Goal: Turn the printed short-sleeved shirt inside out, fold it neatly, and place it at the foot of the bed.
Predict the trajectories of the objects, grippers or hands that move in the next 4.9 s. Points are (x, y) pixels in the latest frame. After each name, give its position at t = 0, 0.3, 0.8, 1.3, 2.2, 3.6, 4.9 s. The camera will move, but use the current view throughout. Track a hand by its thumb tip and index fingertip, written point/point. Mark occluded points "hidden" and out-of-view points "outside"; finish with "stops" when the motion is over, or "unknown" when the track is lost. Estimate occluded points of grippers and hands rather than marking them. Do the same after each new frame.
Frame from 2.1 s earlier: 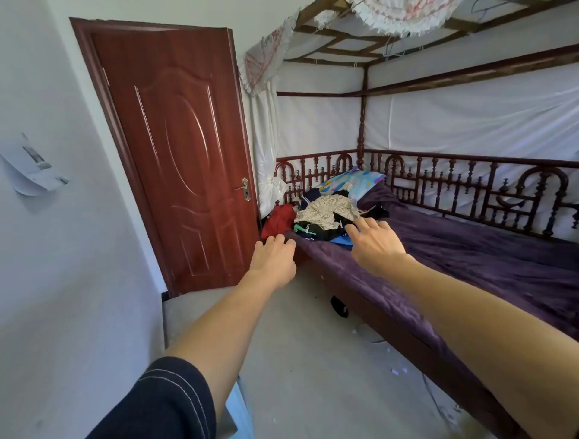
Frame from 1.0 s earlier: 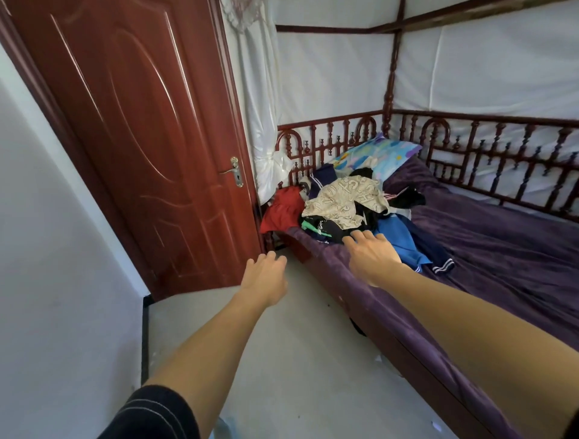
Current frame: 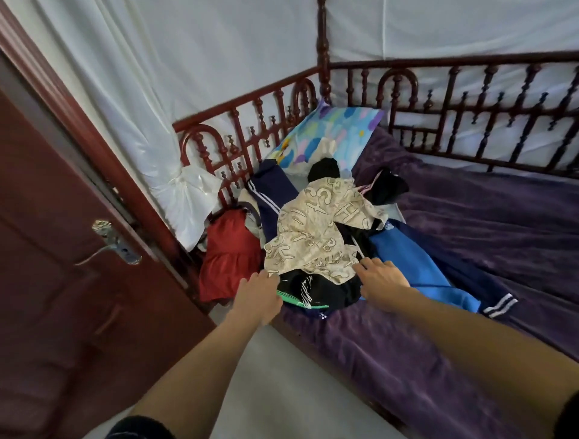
beige letter-print short-sleeved shirt: (315, 228) (315, 228) (315, 228) (317, 221) (503, 309) outside outside
left hand: (279, 292)/(277, 278) (276, 268)/(275, 259) (281, 269)/(291, 251) (296, 225)/(299, 226) (515, 233)/(517, 234) (574, 387)/(565, 378) outside
right hand: (364, 282)/(355, 263) (344, 257)/(337, 243) (315, 271)/(323, 260) (343, 260)/(343, 262) outside outside outside

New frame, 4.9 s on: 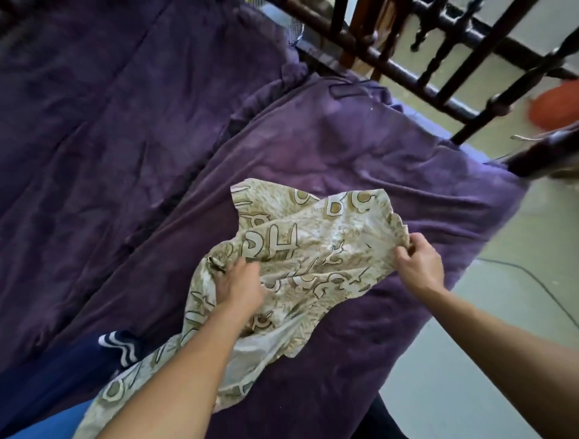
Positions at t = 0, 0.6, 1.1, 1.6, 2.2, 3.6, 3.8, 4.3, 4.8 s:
beige letter-print short-sleeved shirt: (289, 276) (307, 254) (285, 249) (285, 263) (295, 261) (262, 343) (265, 333) (309, 298) (297, 278)
left hand: (257, 282)/(258, 268) (278, 158)/(275, 163) (286, 288)/(254, 268) (165, 306)/(168, 305) (279, 293)/(250, 308) outside/(169, 429) (252, 418)/(254, 395) (344, 403)/(344, 386) (242, 305)/(219, 296)
right hand: (401, 247)/(401, 249) (395, 200)/(410, 202) (332, 249)/(352, 243) (398, 208)/(399, 201) (320, 313)/(306, 285) (297, 435)/(320, 437) (340, 327)/(342, 315) (453, 240)/(446, 248) (373, 185)/(374, 180)

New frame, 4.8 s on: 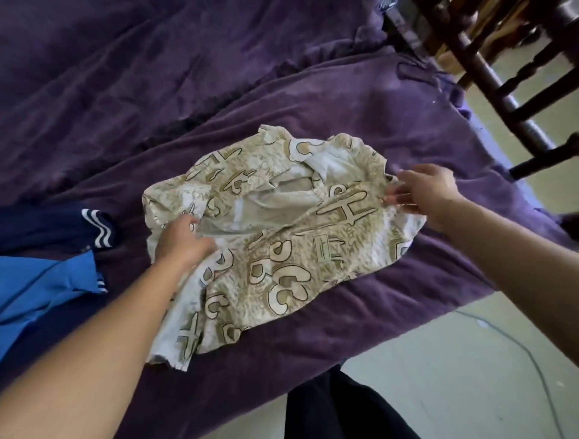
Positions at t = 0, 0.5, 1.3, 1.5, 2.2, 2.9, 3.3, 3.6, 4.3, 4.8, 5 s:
beige letter-print short-sleeved shirt: (276, 235) (273, 232) (261, 232) (274, 229) (292, 192) (328, 200) (319, 204) (312, 202) (267, 182) (268, 187) (267, 187)
left hand: (215, 237)/(199, 221) (152, 199)/(156, 196) (202, 253)/(193, 244) (261, 176)/(259, 161) (393, 158)/(379, 141) (338, 138)/(333, 147) (270, 193)/(268, 190) (219, 188)/(203, 173) (135, 188)/(119, 179) (223, 257)/(207, 242) (225, 291)/(215, 282)
right hand: (395, 174)/(399, 171) (344, 144)/(345, 135) (374, 198)/(374, 202) (398, 180)/(394, 169) (434, 161)/(430, 161) (395, 135)/(403, 158) (418, 126)/(421, 133) (327, 97)/(325, 86) (269, 43)/(271, 16) (322, 146)/(322, 132) (368, 190)/(368, 186)

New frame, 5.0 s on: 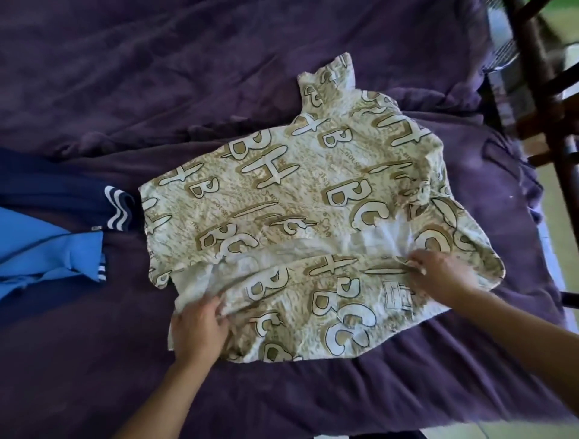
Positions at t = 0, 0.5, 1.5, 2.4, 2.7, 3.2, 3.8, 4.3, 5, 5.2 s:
beige letter-print short-sleeved shirt: (303, 226) (313, 221) (315, 214) (309, 247) (301, 280) (309, 281) (307, 280) (276, 224) (293, 185) (293, 186)
left hand: (227, 322)/(219, 308) (266, 282)/(261, 283) (306, 252)/(296, 255) (203, 368)/(216, 343) (191, 398)/(206, 367) (216, 392)/(221, 356) (189, 392)/(201, 373) (116, 249)/(120, 256) (213, 208)/(203, 185) (253, 187)/(257, 164)
right hand: (409, 269)/(409, 262) (406, 235)/(399, 225) (427, 253)/(403, 250) (381, 329)/(381, 322) (404, 409)/(396, 407) (418, 329)/(443, 324) (445, 350)/(443, 358) (407, 174)/(413, 156) (365, 58)/(358, 49) (369, 86)/(365, 80)

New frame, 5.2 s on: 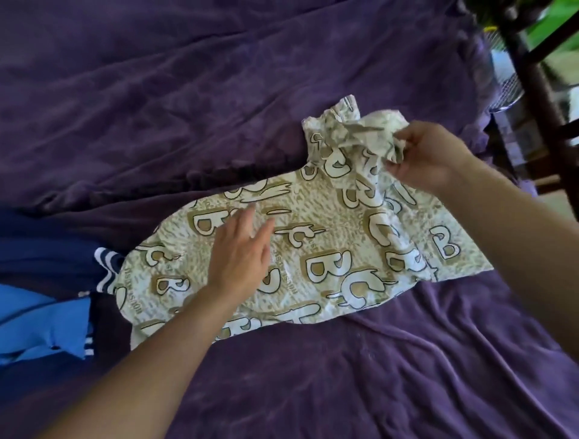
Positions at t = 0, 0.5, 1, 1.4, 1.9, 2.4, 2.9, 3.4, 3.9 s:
beige letter-print short-sleeved shirt: (308, 244) (315, 237) (321, 217) (323, 237) (336, 255) (221, 316) (212, 288) (291, 276) (249, 296)
left hand: (262, 243)/(266, 218) (305, 232)/(314, 198) (314, 222)/(327, 218) (360, 235)/(369, 225) (369, 250)/(387, 248) (145, 259)/(158, 257) (225, 241)/(189, 231) (286, 273)/(274, 239) (144, 268)/(155, 264)
right hand: (390, 142)/(383, 133) (379, 132)/(380, 132) (370, 118)/(376, 107) (436, 252)/(432, 242) (461, 230)/(460, 231) (235, 258)/(258, 270) (293, 241)/(329, 228) (365, 252)/(367, 257) (301, 257)/(320, 233)

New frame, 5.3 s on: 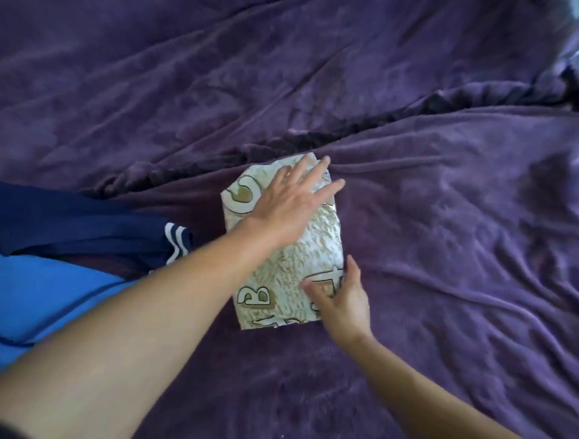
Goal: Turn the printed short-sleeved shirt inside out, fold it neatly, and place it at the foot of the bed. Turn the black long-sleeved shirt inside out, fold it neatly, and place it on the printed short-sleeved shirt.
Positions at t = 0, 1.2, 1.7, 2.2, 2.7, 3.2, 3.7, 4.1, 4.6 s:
beige letter-print short-sleeved shirt: (283, 249) outside outside outside stops
left hand: (285, 205)/(341, 172) outside outside/(565, 317) outside outside outside outside outside unknown
right hand: (305, 280)/(340, 258) outside outside outside outside outside outside outside outside

